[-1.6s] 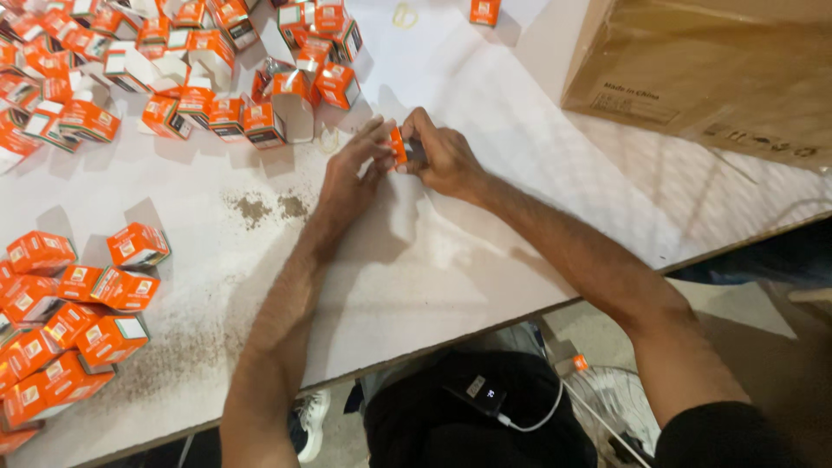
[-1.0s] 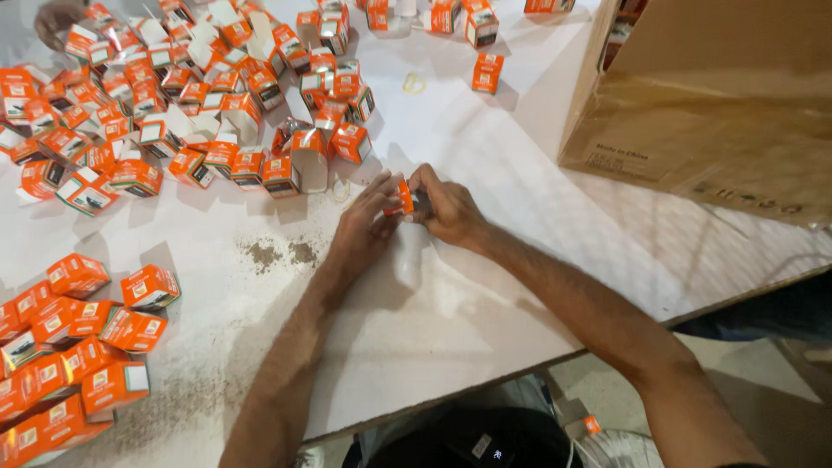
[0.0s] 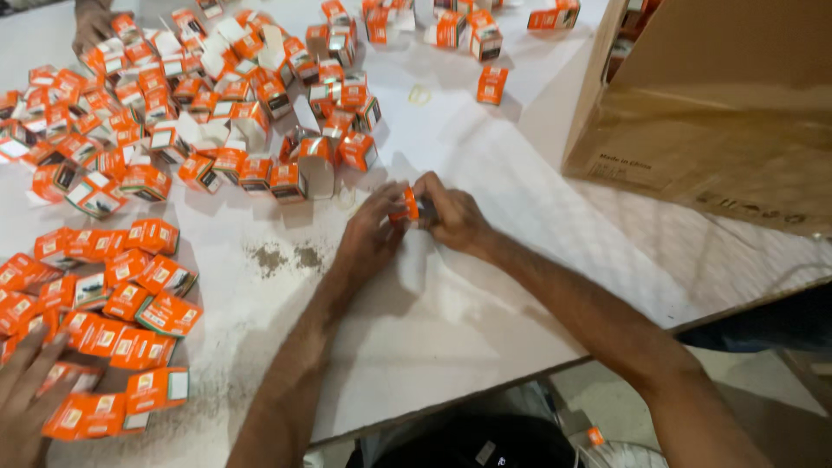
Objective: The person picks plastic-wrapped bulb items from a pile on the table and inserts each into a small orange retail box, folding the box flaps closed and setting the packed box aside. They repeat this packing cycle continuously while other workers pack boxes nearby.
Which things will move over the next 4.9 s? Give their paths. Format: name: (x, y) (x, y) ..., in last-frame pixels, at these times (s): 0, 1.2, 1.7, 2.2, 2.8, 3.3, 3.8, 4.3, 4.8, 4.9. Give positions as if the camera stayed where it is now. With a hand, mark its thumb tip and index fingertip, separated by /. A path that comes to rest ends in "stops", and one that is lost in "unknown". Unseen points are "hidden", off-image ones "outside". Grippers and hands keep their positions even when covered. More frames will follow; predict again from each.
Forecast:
small orange box: (415, 205) (408, 204) (410, 203) (487, 108) stops
small orange box: (358, 151) (358, 151) (358, 151) (423, 173) (499, 141) stops
small orange box: (316, 165) (316, 165) (316, 165) (316, 165) (376, 192) (396, 195) (405, 204) (417, 206) (402, 208) (405, 208)
plastic-wrapped bulb item: hidden (296, 145) (296, 145) (296, 145) (296, 145) (319, 157) (328, 166) (403, 197) stops
left hand: (403, 223)/(402, 205) (402, 223)/(398, 207) (403, 216)/(392, 198) (402, 175)/(413, 142) (367, 202)/(376, 176) (328, 154)/(313, 145) (334, 190)/(328, 178) (397, 212)/(396, 192) (394, 192)/(388, 197) (393, 188)/(388, 193)
right hand: (408, 221)/(420, 191) (405, 225)/(421, 190) (412, 220)/(413, 178) (428, 202)/(433, 145) (395, 218)/(406, 165) (398, 215)/(404, 174) (407, 227)/(409, 199) (404, 229)/(409, 203) (402, 229)/(412, 187) (404, 227)/(407, 184)

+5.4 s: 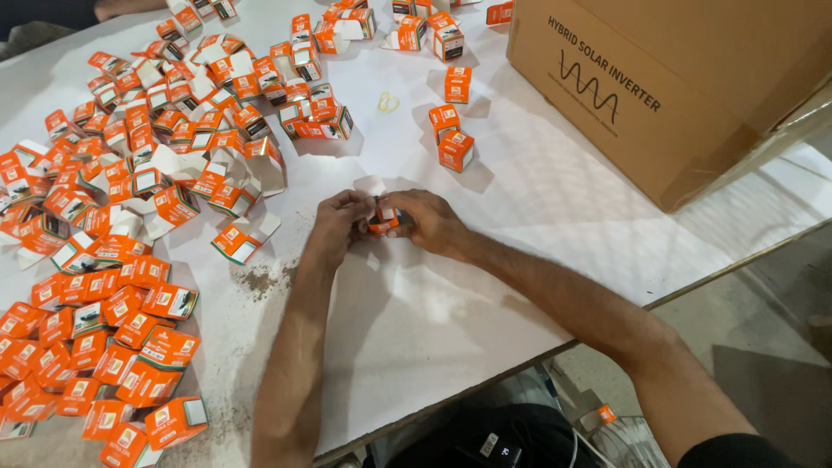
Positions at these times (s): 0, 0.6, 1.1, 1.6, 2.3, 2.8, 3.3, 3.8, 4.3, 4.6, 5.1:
small orange box: (383, 220) (382, 213) (389, 213) (390, 213) (419, 136) stops
small orange box: (238, 243) (238, 243) (238, 243) (238, 243) (238, 243) (206, 233) (289, 229) (271, 222) (282, 220) (284, 223) (277, 228)
left hand: (372, 197)/(371, 201) (384, 220)/(377, 199) (378, 217)/(375, 210) (384, 230)/(386, 218) (376, 232)/(374, 215) (262, 236)/(222, 207) (325, 230)/(295, 206) (309, 220)/(277, 214) (318, 223)/(290, 209) (323, 224)/(293, 204) (326, 220)/(293, 200)
right hand: (391, 236)/(382, 207) (386, 232)/(399, 200) (386, 232)/(398, 200) (387, 236)/(386, 186) (409, 198)/(401, 159) (397, 218)/(394, 202) (399, 213)/(395, 198) (449, 138)/(444, 114) (471, 126)/(455, 107) (468, 127)/(454, 106) (459, 136)/(448, 107)

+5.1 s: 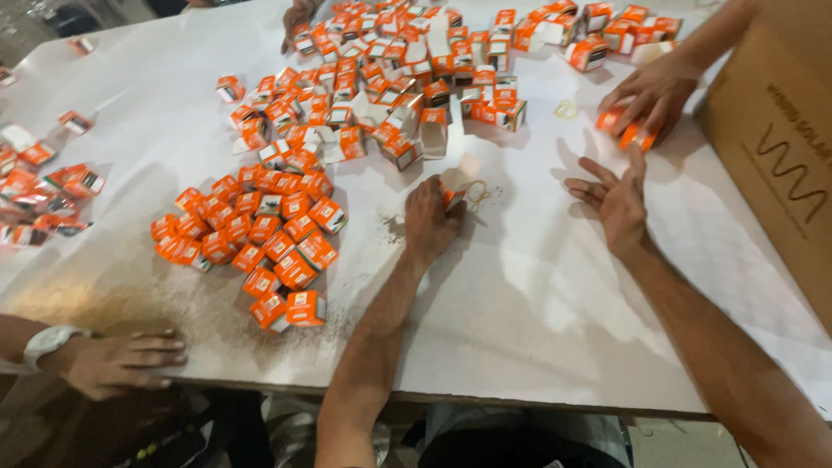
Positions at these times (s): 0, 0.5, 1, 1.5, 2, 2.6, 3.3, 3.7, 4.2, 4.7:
small orange box: (452, 191) (453, 189) (453, 187) (453, 188) (445, 186) (444, 184) (452, 185) (513, 208) (521, 213) (520, 214)
plastic-wrapped bulb item: hidden hidden hidden hidden hidden hidden hidden hidden (382, 282) (408, 294)
left hand: (463, 203)/(442, 174) (464, 206)/(444, 178) (463, 206)/(445, 177) (464, 205)/(444, 175) (452, 198)/(430, 176) (453, 200)/(430, 167) (462, 200)/(438, 167) (508, 232)/(492, 183) (484, 227)/(481, 195) (429, 308)/(411, 271)
right hand: (636, 167)/(631, 134) (632, 166)/(633, 137) (629, 168)/(633, 138) (622, 167)/(629, 137) (617, 169)/(626, 141) (610, 171)/(621, 143) (589, 180)/(609, 141) (506, 246)/(525, 184) (506, 235)/(524, 192) (507, 235)/(516, 202)

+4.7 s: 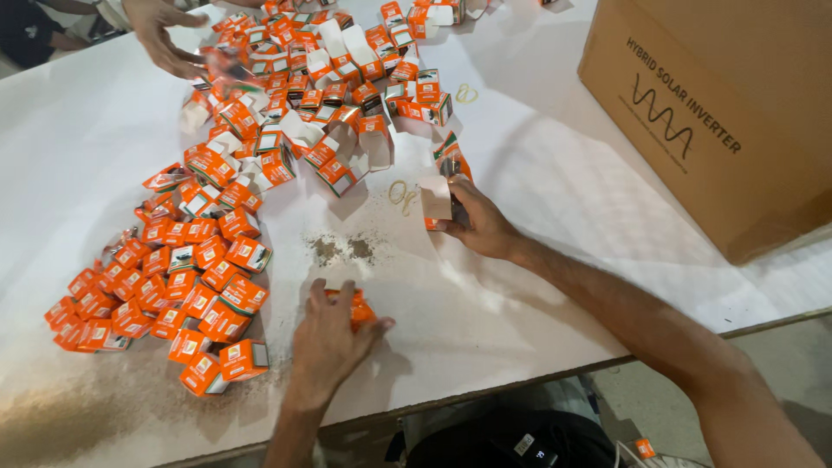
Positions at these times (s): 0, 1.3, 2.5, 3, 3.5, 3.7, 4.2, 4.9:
small orange box: (439, 205) (467, 220) (448, 225) (456, 225) (456, 223) (460, 225) (453, 225) (519, 168)
plastic-wrapped bulb item: (352, 309) (457, 217) (446, 220) hidden hidden hidden hidden hidden
small orange box: (338, 175) (338, 175) (338, 175) (338, 175) (338, 175) (338, 175) (338, 175) (324, 196)
left hand: (377, 316)/(350, 285) (458, 216)/(455, 205) (433, 212)/(445, 209) (452, 214)/(454, 194) (452, 233)/(453, 215) (451, 232)/(453, 220) (451, 243)/(454, 232) (326, 207)/(307, 183)
right hand: (436, 226)/(438, 193) (458, 246)/(456, 208) (468, 246)/(452, 212) (471, 240)/(460, 213) (466, 242)/(468, 204) (464, 244)/(467, 205) (459, 243)/(457, 204) (505, 199)/(509, 164)

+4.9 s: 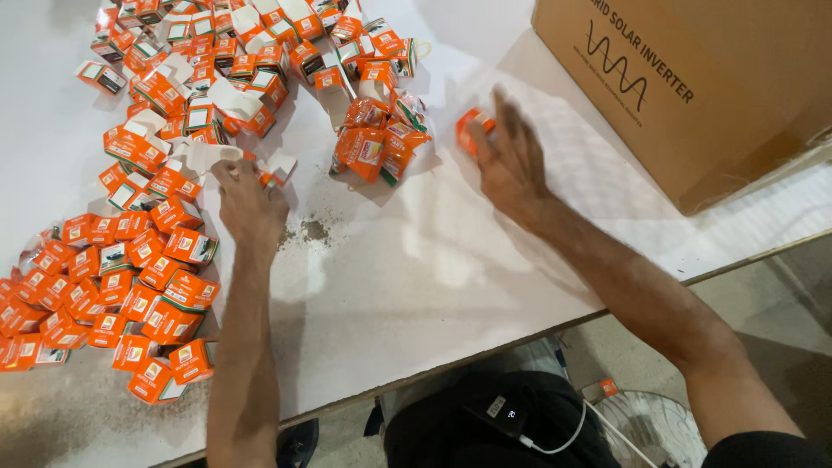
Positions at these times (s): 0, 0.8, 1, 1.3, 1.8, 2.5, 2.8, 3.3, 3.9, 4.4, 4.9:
small orange box: (474, 130) (501, 81) stops
small orange box: (265, 174) (406, 195) (405, 195) (421, 196) (404, 195) (399, 200) (403, 201) (403, 198) (417, 185) (485, 81) (485, 81)
plastic-wrapped bulb item: (360, 152) (369, 174) (342, 182) (413, 196) (397, 190) (397, 196) hidden hidden hidden hidden hidden
small orange box: hidden (229, 156) (229, 156) (229, 156) (229, 156) (229, 156) (229, 156) (229, 156) (229, 156) (261, 147) (434, 162)
left hand: (276, 185)/(251, 160) (362, 182)/(366, 159) (361, 184)/(348, 171) (414, 207)/(408, 182) (391, 189)/(377, 175) (381, 191)/(391, 186) (392, 187)/(396, 171) (405, 204)/(403, 189) (394, 211)/(390, 192) (282, 166)/(286, 147) (412, 140)/(403, 119)
right hand: (462, 164)/(463, 126) (423, 216)/(410, 176) (423, 216)/(412, 182) (428, 213)/(413, 186) (417, 217)/(409, 180) (429, 214)/(402, 183) (425, 216)/(408, 188) (417, 212)/(419, 174) (431, 198)/(418, 153) (418, 195)/(422, 136) (433, 186)/(438, 149)

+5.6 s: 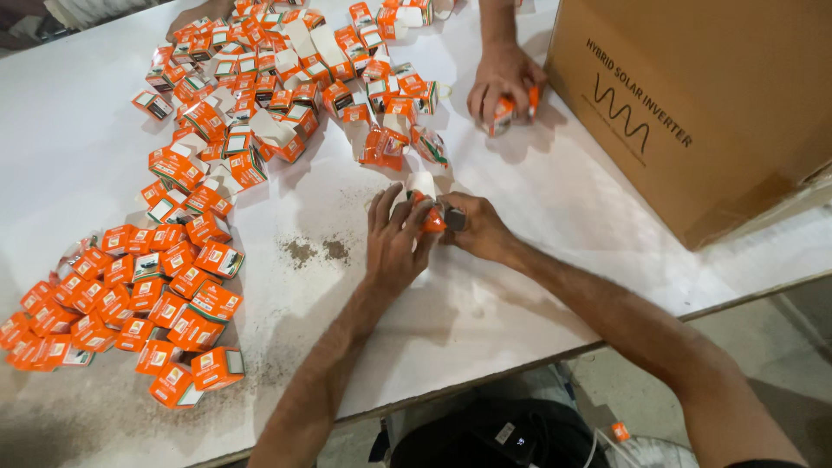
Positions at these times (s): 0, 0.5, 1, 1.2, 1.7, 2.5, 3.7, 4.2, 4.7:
small orange box: (438, 214) (436, 212) (444, 212) (442, 209) (431, 218) (432, 221) (456, 176) (527, 109) (527, 109)
small orange box: (277, 135) (277, 135) (277, 135) (277, 135) (277, 135) (277, 135) (277, 135) (385, 153) (467, 176)
plastic-wrapped bulb item: (429, 146) (429, 146) (429, 146) (429, 146) (429, 146) (429, 146) (429, 146) (429, 146) (442, 159)
left hand: (431, 229)/(428, 201) (439, 221)/(430, 199) (434, 207)/(428, 198) (431, 205)/(422, 191) (425, 201)/(414, 203) (417, 216)/(420, 199) (389, 197)/(383, 175) (390, 179)/(400, 161) (452, 150)/(441, 138)
right hand: (436, 242)/(431, 209) (434, 238)/(434, 199) (440, 237)/(435, 199) (443, 237)/(433, 196) (436, 246)/(429, 198) (429, 237)/(431, 209) (448, 198)/(454, 160) (438, 216)/(457, 161) (457, 196)/(477, 164)

